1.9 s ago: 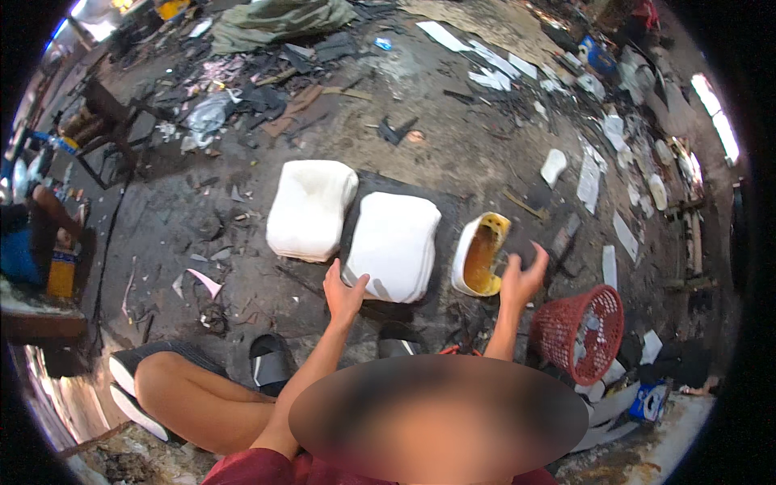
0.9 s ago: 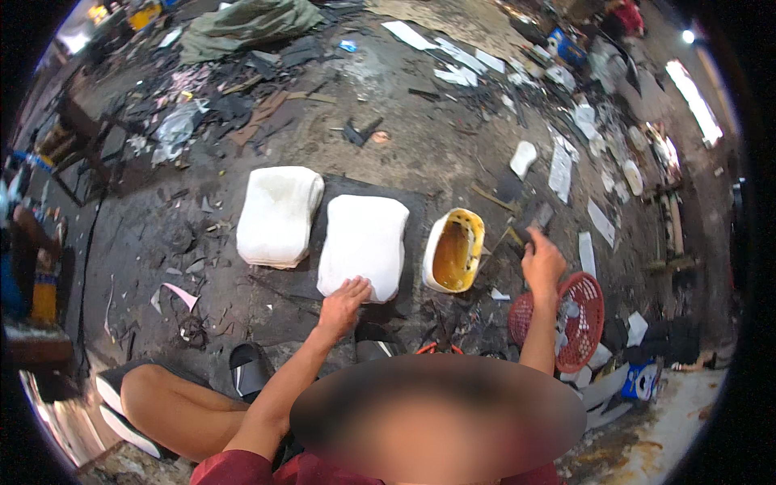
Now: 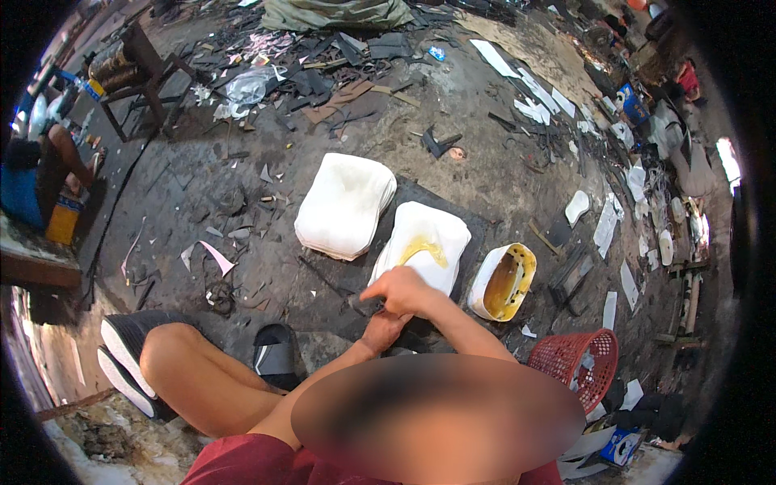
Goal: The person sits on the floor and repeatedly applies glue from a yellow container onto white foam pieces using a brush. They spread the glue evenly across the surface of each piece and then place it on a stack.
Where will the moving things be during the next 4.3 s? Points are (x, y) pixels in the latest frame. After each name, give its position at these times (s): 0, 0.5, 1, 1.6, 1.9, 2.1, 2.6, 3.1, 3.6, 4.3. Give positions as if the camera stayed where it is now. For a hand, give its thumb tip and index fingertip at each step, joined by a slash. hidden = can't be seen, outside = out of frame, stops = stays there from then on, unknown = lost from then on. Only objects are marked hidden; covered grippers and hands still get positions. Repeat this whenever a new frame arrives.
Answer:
dark flat glue spreader: (364, 302) (380, 285) (426, 242) (454, 235) (452, 254) (457, 226) (438, 245) (406, 306) (416, 318) (402, 260)
white foam sheet: (421, 252) (421, 252) (421, 252) (421, 252) (421, 252) (421, 252) (421, 252) (422, 254) (397, 197) (345, 203)
left hand: (398, 323)/(413, 308) (417, 343)/(426, 332) (418, 318)/(432, 306) (413, 320)/(427, 311) (410, 318)/(427, 304) (408, 316)/(426, 299) (369, 298)/(366, 282) (375, 295)/(372, 281) (356, 234)/(336, 220) (402, 325)/(413, 311)
right hand: (391, 293)/(369, 285) (388, 294)/(377, 283) (439, 251)/(422, 243) (471, 242)/(456, 236) (462, 268)/(454, 254) (463, 234)/(460, 218) (448, 255)/(436, 243) (419, 327)/(404, 312) (428, 337)/(419, 311) (414, 268)/(410, 245)

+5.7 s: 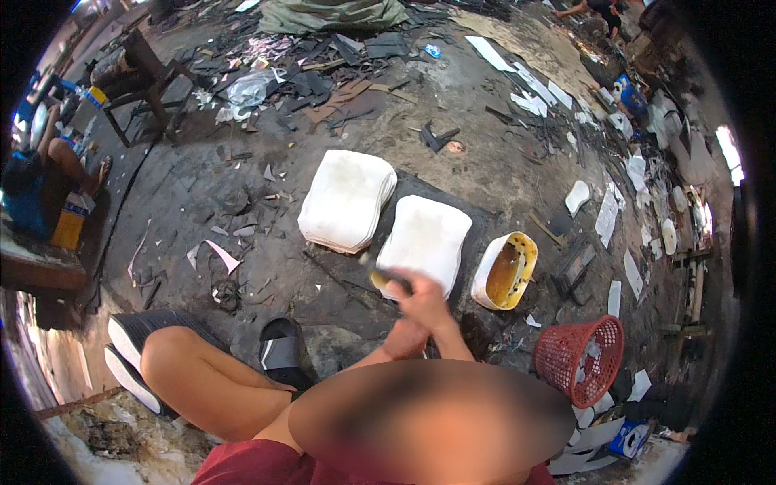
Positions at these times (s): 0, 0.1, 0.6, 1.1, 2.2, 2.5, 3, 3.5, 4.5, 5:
dark flat glue spreader: (387, 275) (443, 241) (424, 208) (454, 245) (411, 303) (427, 324) (435, 231) (426, 222) (409, 208) (420, 210)
white foam sheet: (423, 245) (423, 245) (423, 245) (423, 245) (422, 245) (389, 209) (346, 198) stops
left hand: (422, 339)/(430, 325) (427, 310)/(437, 294) (414, 312)/(425, 295) (419, 304)/(426, 291) (392, 281)/(382, 272) (363, 230)/(344, 216) (407, 306)/(414, 286) (411, 316)/(414, 288) (399, 307)/(411, 289) (408, 305)/(424, 285)
right hand: (394, 284)/(392, 269) (447, 254)/(451, 238) (433, 217)/(418, 211) (461, 253)/(450, 239) (422, 319)/(408, 307) (435, 332)/(419, 314) (435, 245)/(432, 224) (341, 277)/(335, 256) (415, 215)/(408, 206) (428, 217)/(421, 207)

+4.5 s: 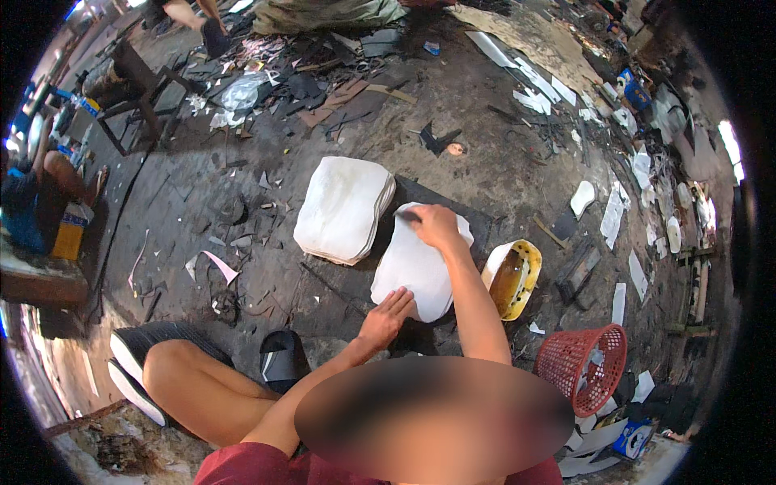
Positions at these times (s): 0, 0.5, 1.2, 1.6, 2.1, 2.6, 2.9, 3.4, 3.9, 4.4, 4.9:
dark flat glue spreader: (409, 216) (420, 218) (442, 244) (430, 216) (451, 270) (450, 218) (427, 254) (424, 271) (428, 248) (402, 306) (524, 266)
white foam sheet: (420, 261) (420, 261) (420, 261) (420, 261) (420, 261) (420, 261) (420, 261) (420, 261) (420, 261) (422, 256) (420, 242)
left hand: (400, 317)/(412, 299) (408, 315)/(425, 294) (418, 316)/(432, 297) (411, 323)/(424, 307) (412, 321)/(425, 306) (412, 314)/(422, 300) (406, 319)/(421, 301) (388, 305)/(390, 287) (373, 297)/(367, 281) (367, 300)/(370, 284) (410, 252)/(390, 236)
right hand: (415, 223)/(408, 213) (429, 225)/(421, 214) (449, 259)/(447, 238) (433, 231)/(419, 224) (469, 271)/(457, 261) (458, 234)/(450, 218) (439, 263)/(427, 250) (432, 279)/(428, 268) (434, 256)/(432, 239) (407, 320)/(394, 311) (521, 276)/(531, 258)

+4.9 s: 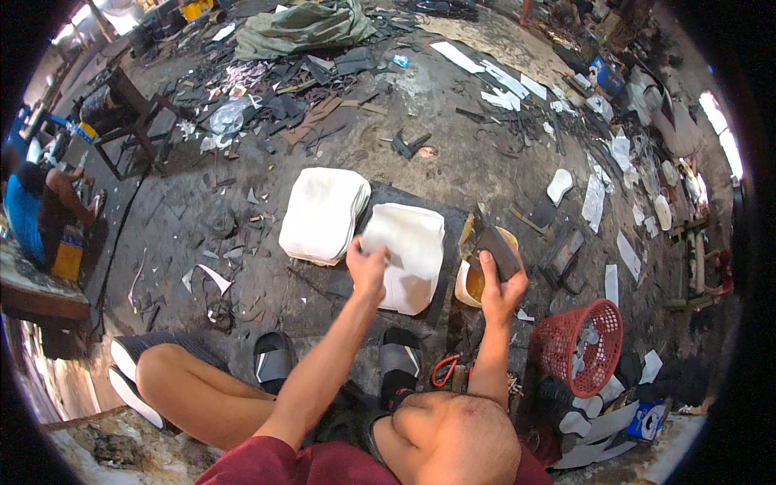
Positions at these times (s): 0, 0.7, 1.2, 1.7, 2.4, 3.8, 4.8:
dark flat glue spreader: (490, 244) (490, 251) (428, 213) (397, 228) (383, 260) (466, 242) (497, 255)
white foam sheet: (395, 238) (322, 213) (322, 213) (322, 213) (322, 213) (322, 213) hidden
white foam sheet: (410, 279) (410, 279) (410, 279) (410, 279) (410, 279) (395, 249) (320, 213)
left hand: (386, 247)/(367, 235) (380, 297)/(377, 276) (390, 310)/(402, 291) (387, 312)/(402, 293) (355, 302)/(360, 286) (388, 299)/(386, 291) (389, 301)/(387, 304)
right hand: (488, 253)/(497, 236) (487, 255)/(496, 244) (434, 223)/(433, 206) (407, 235)/(394, 223) (397, 269)/(386, 260) (457, 251)/(459, 233) (497, 265)/(506, 257)

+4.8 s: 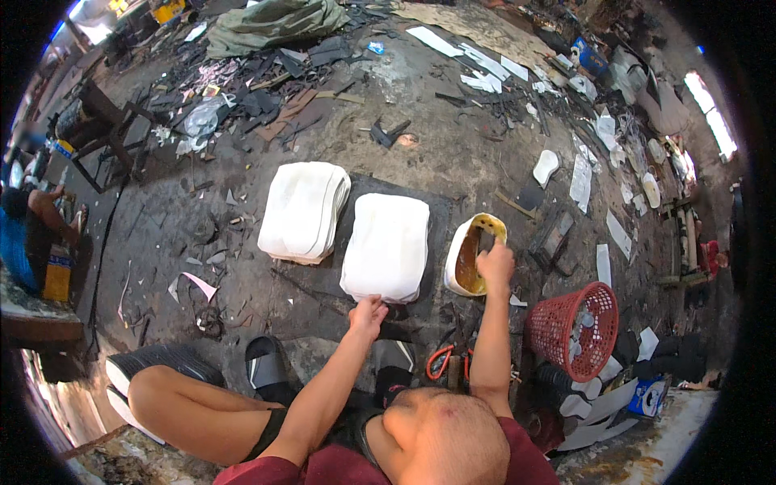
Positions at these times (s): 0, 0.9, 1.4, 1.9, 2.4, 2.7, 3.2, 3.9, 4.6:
dark flat glue spreader: (485, 241) (539, 209) (402, 205) (341, 277) (349, 284) (378, 249) (374, 228) (414, 228) (379, 275)
left hand: (378, 295)/(376, 297) (379, 306)/(374, 289) (378, 306)/(384, 286) (379, 308)/(385, 287) (416, 340)/(421, 321) (409, 319)/(415, 300) (383, 309)/(392, 292) (382, 296)/(388, 281) (337, 288)/(334, 274)
right hand: (486, 252)/(495, 243) (543, 230)/(550, 211) (400, 215)/(407, 203) (359, 269)/(340, 259) (360, 298)/(346, 292) (391, 258)/(382, 243) (389, 227)/(375, 230) (416, 235)/(414, 219) (392, 285)/(375, 276)

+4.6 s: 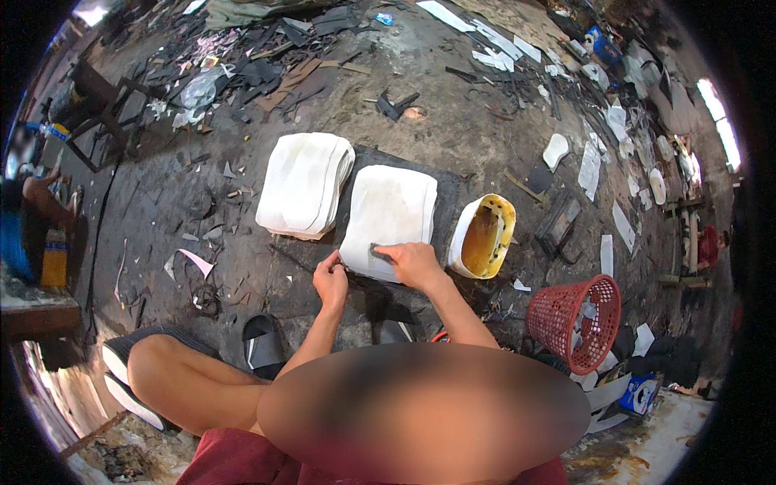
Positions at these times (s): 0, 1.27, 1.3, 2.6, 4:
dark flat glue spreader: (382, 252) (398, 222) (395, 229) (365, 214) (424, 231)
white foam sheet: (389, 222) (304, 183) stops
left hand: (338, 265)/(335, 250) (379, 290)/(394, 269) (379, 291)/(394, 270) (383, 285)/(394, 260) (386, 286)/(400, 268)
right hand: (395, 263)/(378, 253) (392, 229)/(382, 212) (391, 240)/(382, 222) (375, 219)/(365, 210) (445, 228)/(426, 217)

